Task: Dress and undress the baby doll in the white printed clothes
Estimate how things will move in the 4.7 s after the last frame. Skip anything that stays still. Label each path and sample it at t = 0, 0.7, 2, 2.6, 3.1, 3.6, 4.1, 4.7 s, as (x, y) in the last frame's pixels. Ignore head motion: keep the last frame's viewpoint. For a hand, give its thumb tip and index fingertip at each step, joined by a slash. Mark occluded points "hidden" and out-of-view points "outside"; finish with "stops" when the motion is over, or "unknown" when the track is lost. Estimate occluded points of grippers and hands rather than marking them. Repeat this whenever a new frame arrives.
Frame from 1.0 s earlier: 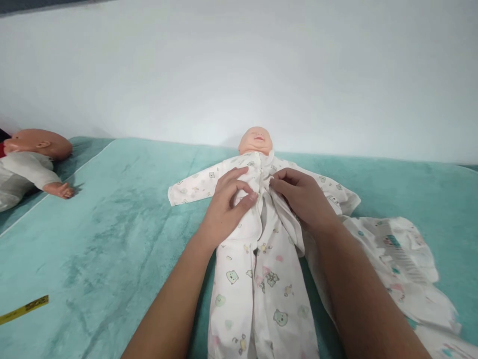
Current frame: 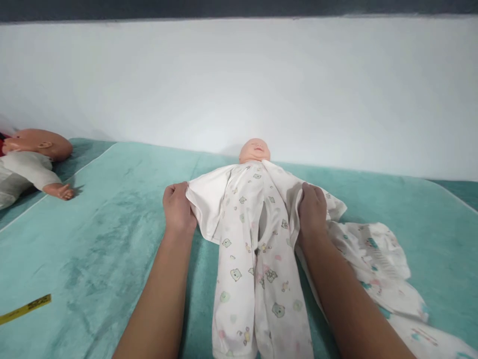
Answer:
baby doll with white cloth body: (255, 194) (255, 194) (255, 194) (255, 194) (245, 202) (263, 203) (275, 205) (261, 211)
white printed baby shirt: (220, 194) (221, 196) (299, 205) (291, 195) (209, 211) (218, 210) (226, 209) (218, 214)
left hand: (189, 185)/(182, 189) (189, 185)/(187, 174) (205, 172)/(203, 172) (219, 178)/(221, 172) (210, 177)/(213, 178) (199, 185)/(209, 176) (198, 192)/(206, 191) (206, 188)/(202, 179)
right hand: (303, 186)/(299, 190) (332, 218)/(333, 208) (343, 206)/(351, 199) (245, 183)/(237, 174) (221, 190)/(218, 186) (235, 178)/(231, 171) (253, 171)/(248, 160) (229, 183)/(227, 176)

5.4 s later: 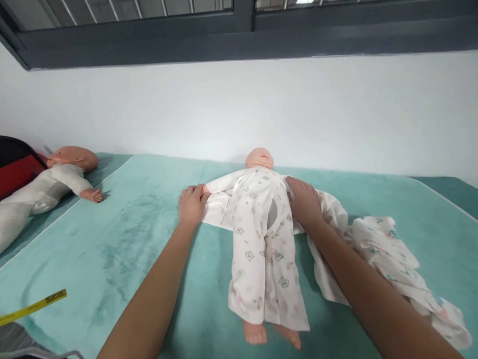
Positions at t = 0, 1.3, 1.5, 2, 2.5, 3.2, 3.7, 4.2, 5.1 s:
baby doll with white cloth body: (261, 199) (244, 199) (244, 198) (242, 201) (246, 203) stops
white printed baby shirt: (220, 209) (289, 207) (290, 207) (284, 207) stops
white printed baby pants: (265, 247) (265, 247) (265, 247) (265, 247) (265, 247) (249, 241) (246, 247) (248, 246) (247, 260)
left hand: (207, 194)/(204, 188) (279, 191)/(283, 184) (282, 191)/(286, 185) (268, 177)/(276, 173) (277, 185)/(273, 178) (234, 182)/(228, 176) (237, 187)/(231, 190) (235, 210)/(232, 194) (232, 207)/(227, 203)
right hand: (288, 196)/(284, 182) (307, 191)/(301, 183) (308, 192)/(302, 183) (321, 189)/(320, 179) (320, 183)/(320, 178) (269, 191)/(267, 183) (260, 182)/(264, 183) (271, 180)/(276, 187) (265, 211)/(273, 215)

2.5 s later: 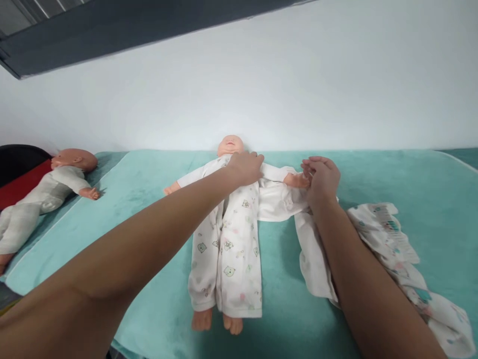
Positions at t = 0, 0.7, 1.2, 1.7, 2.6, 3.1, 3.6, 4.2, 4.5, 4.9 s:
white printed baby pants: (228, 244) (217, 234) (212, 240) (214, 240) (213, 255) (216, 264) (213, 267) (213, 280) (210, 284) (214, 296)
left hand: (262, 174)/(259, 166) (214, 174)/(210, 168) (217, 178)/(212, 182) (212, 204)/(213, 187) (210, 201)/(207, 196) (201, 228)/(200, 215) (199, 225)/(197, 219) (203, 252)/(194, 244) (198, 261)/(198, 238) (201, 281)/(193, 281)
right hand: (311, 168)/(312, 162) (252, 181)/(252, 172) (241, 172)/(248, 172) (250, 169)/(258, 177) (243, 203)/(255, 207) (244, 224)/(253, 222) (245, 217)/(255, 221) (240, 250)/(247, 246) (239, 248)/(246, 240) (239, 278)/(244, 264)

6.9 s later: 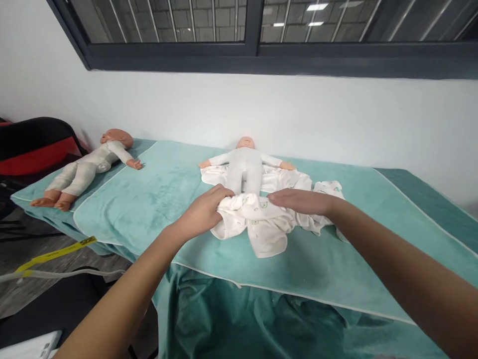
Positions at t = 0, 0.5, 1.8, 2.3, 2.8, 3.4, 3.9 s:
white printed baby pants: (255, 221) (258, 201) (224, 213) (233, 206) (219, 195) (226, 193) (211, 182)
left hand: (220, 211)/(236, 204) (201, 200)/(208, 184) (197, 180)/(200, 190) (205, 168)/(208, 183) (189, 161)/(192, 169) (215, 146)/(214, 156) unknown
right hand: (269, 202)/(266, 211) (282, 139)/(275, 160) (264, 243)/(255, 240) (273, 220)/(269, 183) (255, 210)/(247, 192) (236, 233)/(231, 206) (213, 228)/(213, 225)

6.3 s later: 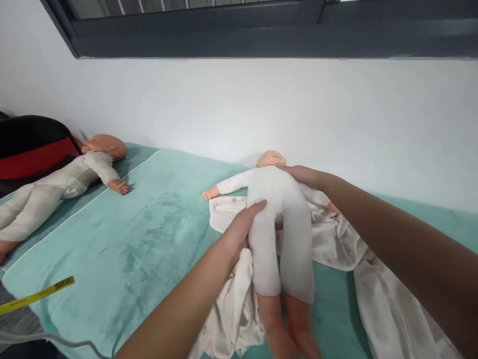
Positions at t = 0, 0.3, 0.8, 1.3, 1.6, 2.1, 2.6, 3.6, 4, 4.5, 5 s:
baby doll with white cloth body: (276, 202) (212, 187) (174, 187) (176, 198) stops
white printed baby shirt: (325, 231) (325, 231) (325, 231) (285, 226) (347, 269) (375, 345) (283, 354) outside outside hidden hidden
white printed baby pants: (233, 314) (233, 314) (233, 314) (217, 300) (237, 293) (294, 285) (253, 311) outside outside hidden hidden
white baby top: (396, 309) (396, 309) (396, 309) (396, 309) (396, 309) (396, 309) (396, 309) (396, 309) (396, 309) (396, 309) (396, 295)
left hand: (266, 202)/(273, 212) (198, 185)/(211, 195) (161, 189)/(171, 201) (185, 269)/(229, 254) (229, 302)/(254, 293) (343, 330)/(320, 281) outside/(240, 297) unknown

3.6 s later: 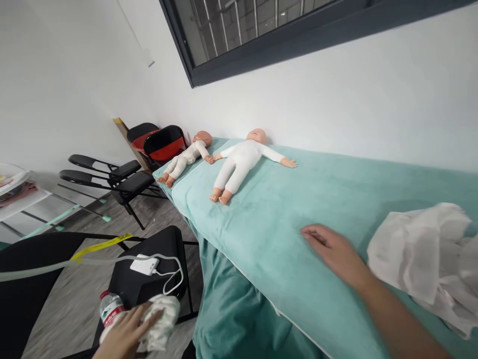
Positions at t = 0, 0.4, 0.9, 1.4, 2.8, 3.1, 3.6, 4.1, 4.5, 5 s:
white printed baby shirt: (161, 315) (163, 279) hidden hidden hidden hidden hidden hidden hidden hidden
white printed baby pants: (157, 324) (156, 285) hidden hidden hidden hidden hidden hidden hidden hidden
white baby top: (415, 254) (415, 254) (415, 254) (412, 236) (340, 232) (334, 237) (358, 230) (344, 217) (347, 205) (336, 210)
left hand: (131, 335)/(162, 312) (156, 301)/(172, 284) unknown
right hand: (305, 235)/(299, 235) (305, 237)/(300, 238) (336, 245)/(326, 239) (390, 265)/(391, 258) (376, 209)/(376, 196) (346, 223)/(330, 215) (361, 193)/(364, 187) (417, 202)/(411, 206) outside (429, 202)/(432, 202)

